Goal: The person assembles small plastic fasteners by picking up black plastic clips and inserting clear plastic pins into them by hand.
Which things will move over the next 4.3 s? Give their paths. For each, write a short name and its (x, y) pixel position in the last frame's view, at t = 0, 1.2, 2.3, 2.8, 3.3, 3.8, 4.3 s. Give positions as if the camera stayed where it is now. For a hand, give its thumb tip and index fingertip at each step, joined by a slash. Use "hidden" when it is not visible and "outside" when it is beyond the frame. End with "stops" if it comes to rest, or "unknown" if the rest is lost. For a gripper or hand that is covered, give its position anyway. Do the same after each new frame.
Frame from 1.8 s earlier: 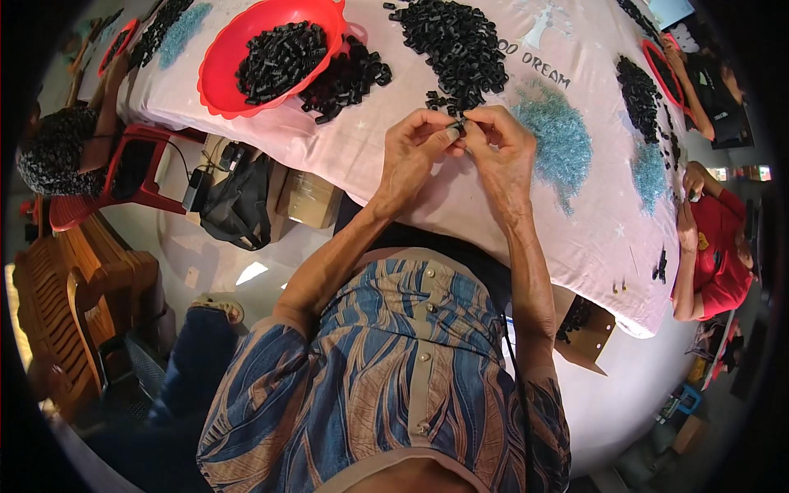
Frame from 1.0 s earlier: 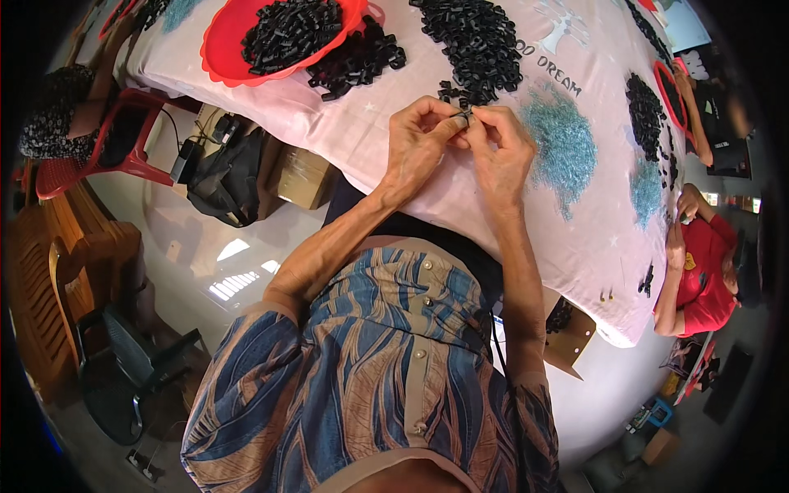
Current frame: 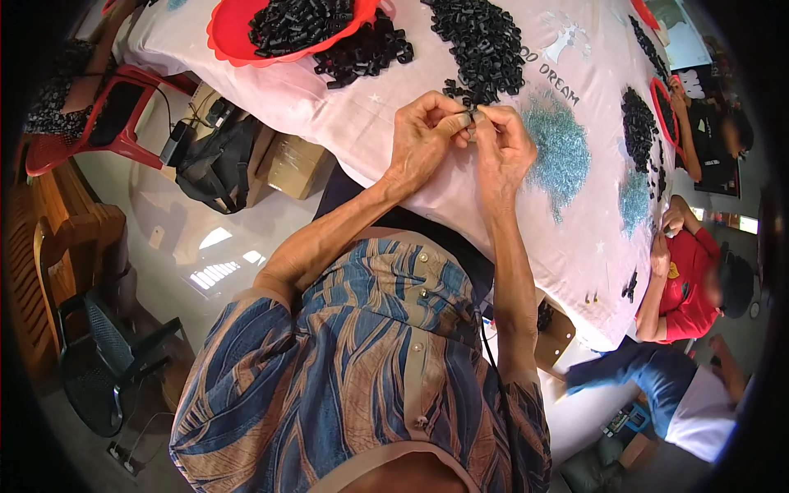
right hand: (479, 120)/(479, 113) (462, 119)/(479, 100) (456, 132)/(464, 100) (464, 132)/(474, 102) stops

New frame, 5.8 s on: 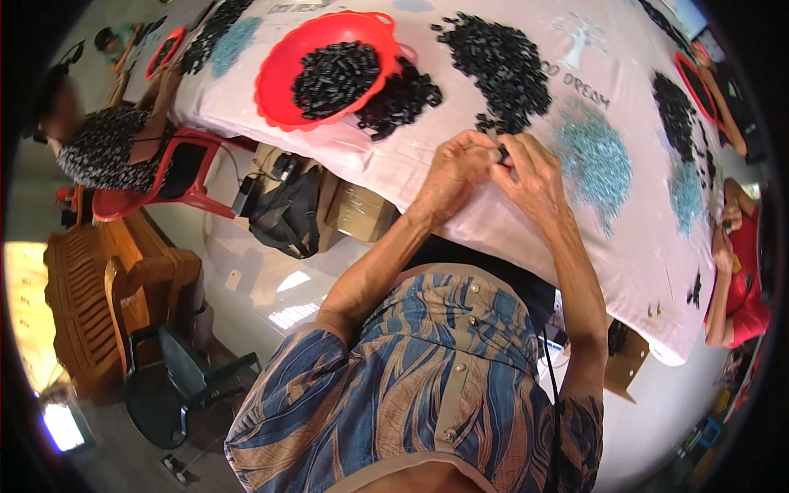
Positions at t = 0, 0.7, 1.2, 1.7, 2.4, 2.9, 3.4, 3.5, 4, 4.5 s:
left hand: (490, 155)/(490, 148) (371, 84)/(373, 76) (328, 108)/(332, 101) (371, 150)/(373, 130) (394, 139)/(405, 118) (400, 146)/(404, 126) stops
right hand: (499, 161)/(502, 140) (509, 148)/(518, 127) (512, 142)/(518, 130) (510, 144)/(515, 136) (507, 145)/(511, 139) (537, 330)/(550, 277) (579, 441)/(602, 424) (551, 473)/(581, 464) (564, 436)/(591, 428) (598, 431)/(615, 426)

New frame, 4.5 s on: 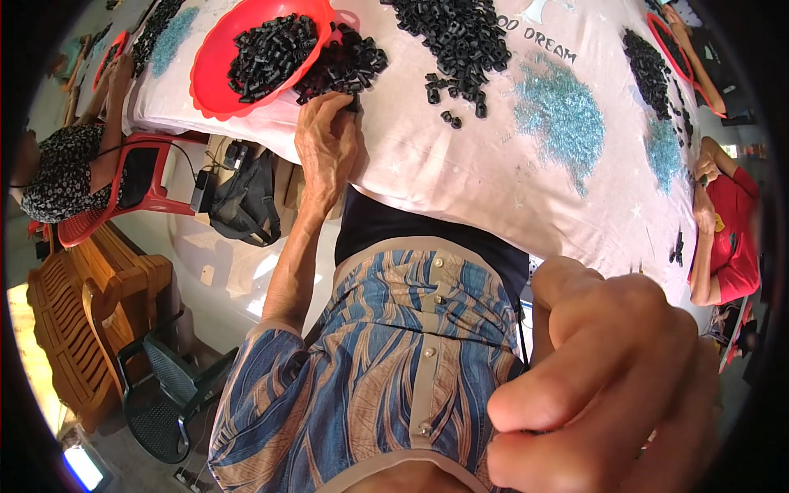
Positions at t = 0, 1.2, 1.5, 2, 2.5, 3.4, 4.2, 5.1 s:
small black plastic clip: hidden hidden (359, 103) (359, 106) (421, 130) (467, 133) (458, 124) (468, 126)
left hand: (346, 121)/(347, 102) (344, 122)/(344, 103) (351, 118)/(336, 85) (353, 119)/(349, 95) (418, 142)/(431, 126) (461, 142)/(461, 131) (449, 129)/(454, 121) (459, 134)/(461, 126)
right hand: (578, 446)/(597, 439) (535, 414)/(540, 408) (474, 355)/(458, 355) (481, 229)/(465, 223) (560, 173)/(560, 163) (534, 178)/(532, 170) (539, 183)/(538, 179) (480, 123)/(483, 113)

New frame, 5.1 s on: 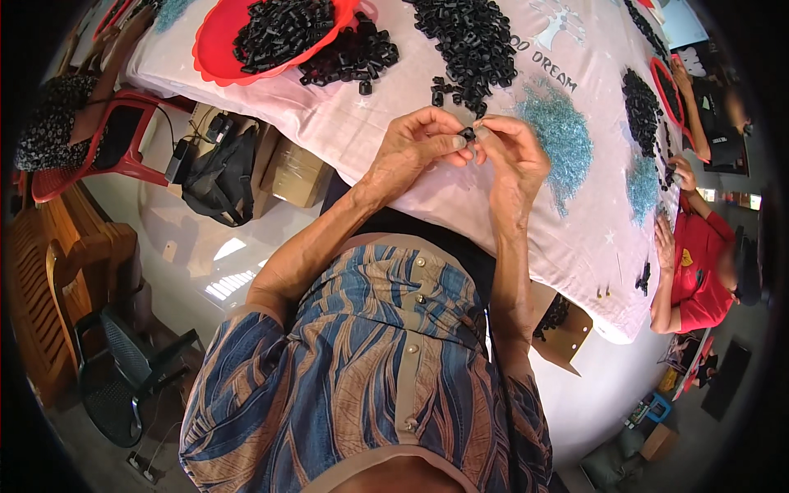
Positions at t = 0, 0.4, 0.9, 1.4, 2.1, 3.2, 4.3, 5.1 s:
small black plastic clip: (467, 134) (463, 130) (419, 87) (404, 83) (419, 94) (450, 115) (455, 122) (460, 122)
small black plastic clip: (458, 129) (458, 129) (458, 129) (453, 127) (460, 121) (474, 112) (461, 119) (464, 118)
left hand: (459, 140)/(461, 133) (456, 136)/(459, 130) (409, 95)/(416, 84) (395, 89)/(402, 82) (411, 100)/(417, 89) (444, 119)/(448, 112) (453, 126)/(458, 119) (455, 126)/(459, 121)
right hand: (481, 133)/(486, 124) (473, 137)/(475, 128) (495, 136)/(490, 127) (464, 137)/(465, 124) (463, 128)/(464, 123) (476, 117)/(474, 104) (469, 122)/(469, 112) (475, 122)/(473, 111)

